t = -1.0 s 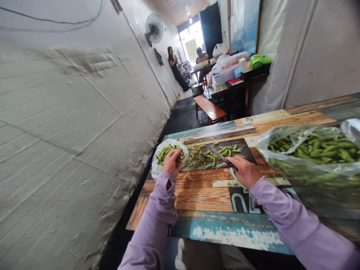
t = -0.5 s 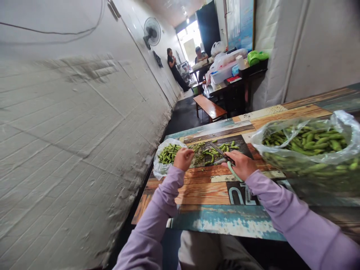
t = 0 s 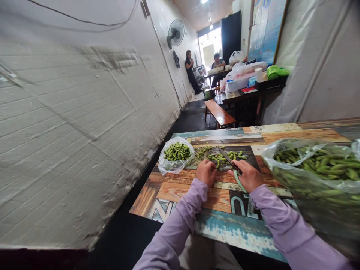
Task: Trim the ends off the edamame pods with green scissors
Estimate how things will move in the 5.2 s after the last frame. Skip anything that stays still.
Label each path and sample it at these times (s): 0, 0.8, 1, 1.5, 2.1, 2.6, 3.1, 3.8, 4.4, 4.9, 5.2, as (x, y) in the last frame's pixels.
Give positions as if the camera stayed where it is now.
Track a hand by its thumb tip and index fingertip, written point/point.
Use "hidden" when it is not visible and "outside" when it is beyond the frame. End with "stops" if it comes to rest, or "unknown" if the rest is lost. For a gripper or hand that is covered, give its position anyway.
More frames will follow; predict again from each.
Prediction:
green-handled scissors: (235, 170) (225, 166) (223, 168) (226, 167) (221, 171) (221, 170) (221, 170) (222, 168) (220, 170) (220, 170) (231, 161)
green edamame pod: hidden (210, 164) (208, 163) (210, 164) (207, 164) (207, 162) (208, 162) (206, 162) (205, 164) (206, 163) (201, 160)
left hand: (215, 169)/(215, 169) (210, 163)/(211, 164) (210, 163)/(207, 164) (210, 163)/(213, 162) (214, 165)/(211, 166) (212, 163)/(212, 164) (212, 163)/(212, 165) (208, 161)/(207, 160) (207, 162)/(208, 162) (209, 162)/(208, 163) (200, 157)/(202, 158)
right hand: (231, 169)/(230, 162) (220, 169)/(220, 158) (220, 172)/(217, 162) (224, 171)/(221, 161) (218, 176)/(215, 164) (219, 175)/(216, 165) (218, 175)/(215, 165) (218, 175)/(216, 163) (216, 176)/(214, 163) (217, 175)/(214, 165) (225, 164)/(227, 155)

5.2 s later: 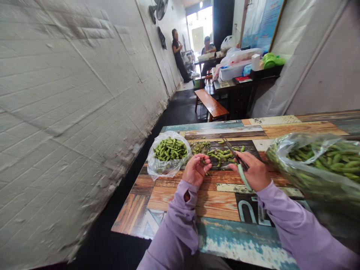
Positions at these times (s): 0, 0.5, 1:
green edamame pod: hidden (217, 161) (209, 160)
left hand: (202, 158)/(203, 158) (220, 165)/(219, 165) (215, 162)/(213, 159)

